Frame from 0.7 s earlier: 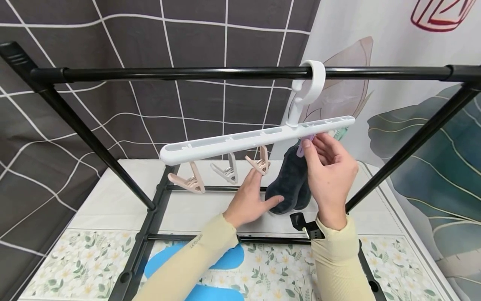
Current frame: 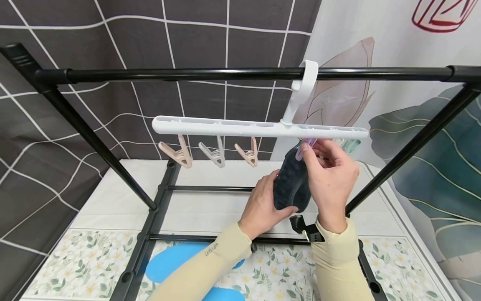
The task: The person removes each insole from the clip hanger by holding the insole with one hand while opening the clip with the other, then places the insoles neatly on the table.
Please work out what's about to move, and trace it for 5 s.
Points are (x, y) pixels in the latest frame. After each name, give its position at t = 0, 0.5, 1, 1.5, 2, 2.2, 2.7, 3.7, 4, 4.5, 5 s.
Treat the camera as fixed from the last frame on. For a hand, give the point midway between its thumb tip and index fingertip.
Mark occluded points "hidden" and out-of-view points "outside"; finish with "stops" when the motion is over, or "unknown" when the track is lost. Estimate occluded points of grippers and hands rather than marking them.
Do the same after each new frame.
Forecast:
dark gray fleece insole: (289, 180) (287, 181) (284, 181) (285, 181) (283, 181) (282, 181) (282, 182) (275, 184) (275, 188) (277, 193) (280, 208)
white clip hanger: (275, 130) (273, 129) (272, 129) (272, 130) (275, 133) (275, 133) (278, 133) (283, 134) stops
left hand: (292, 189) (290, 188) (287, 188) (287, 187) (286, 188) (285, 188) (284, 188) (274, 192) (272, 193) (272, 199) (278, 210)
right hand: (312, 140) (309, 142) (308, 144) (310, 144) (310, 143) (311, 142) (312, 141) (317, 141) (319, 142) stops

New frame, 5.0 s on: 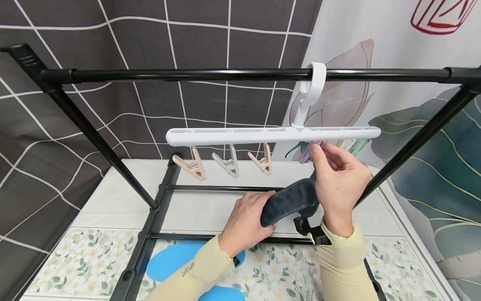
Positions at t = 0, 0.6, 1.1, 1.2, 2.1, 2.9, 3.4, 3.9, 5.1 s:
dark gray fleece insole: (281, 206) (281, 219) (283, 228) (283, 230) (288, 256) (294, 268) stops
left hand: (278, 209) (284, 219) (287, 230) (288, 232) (299, 260) (306, 271) (310, 272) (309, 269) (306, 271)

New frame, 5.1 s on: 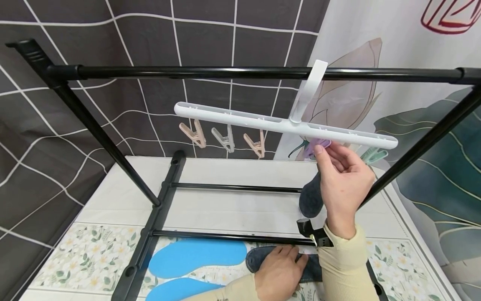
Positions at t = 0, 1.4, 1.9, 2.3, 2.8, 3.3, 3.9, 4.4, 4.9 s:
dark gray fleece insole: (313, 193) (313, 193) (313, 193) (313, 193) (317, 180) (317, 179) (318, 178) (315, 183) (314, 186)
left hand: (308, 271) (300, 231) (295, 201) (302, 194) (313, 191) (319, 190) (320, 191) (320, 195) (318, 195)
right hand: (328, 143) (367, 151) (364, 148) (362, 146) (355, 146) (352, 148) stops

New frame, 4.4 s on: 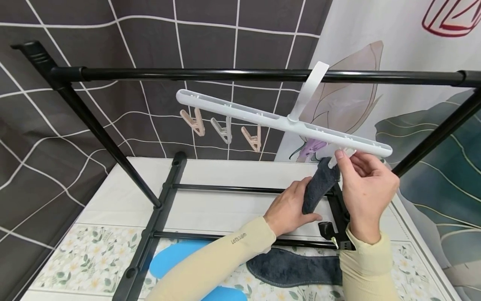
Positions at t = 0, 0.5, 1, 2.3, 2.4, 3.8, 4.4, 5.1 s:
dark gray fleece insole: (319, 185) (317, 186) (315, 186) (314, 188) (314, 188) (306, 188) (303, 191) (295, 212)
white clip hanger: (288, 125) (290, 130) (292, 129) (297, 133) (298, 133) (302, 133) (306, 133) (308, 134)
left hand: (321, 197) (319, 197) (318, 198) (316, 198) (315, 198) (303, 197) (293, 201) (286, 219)
right hand: (349, 151) (352, 152) (351, 152) (355, 150) (355, 150) (360, 150) (364, 149) (368, 148)

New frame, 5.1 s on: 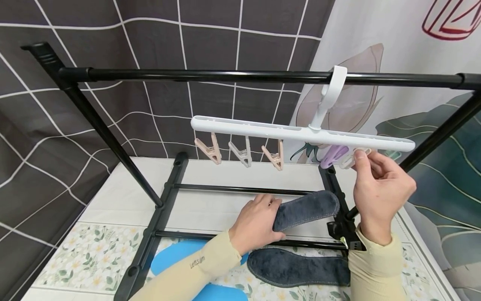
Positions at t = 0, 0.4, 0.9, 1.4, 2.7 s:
dark gray fleece insole: (296, 212) (294, 224) (295, 246) (299, 264) (304, 291)
left hand: (287, 219) (289, 231) (293, 251) (299, 271) (310, 298)

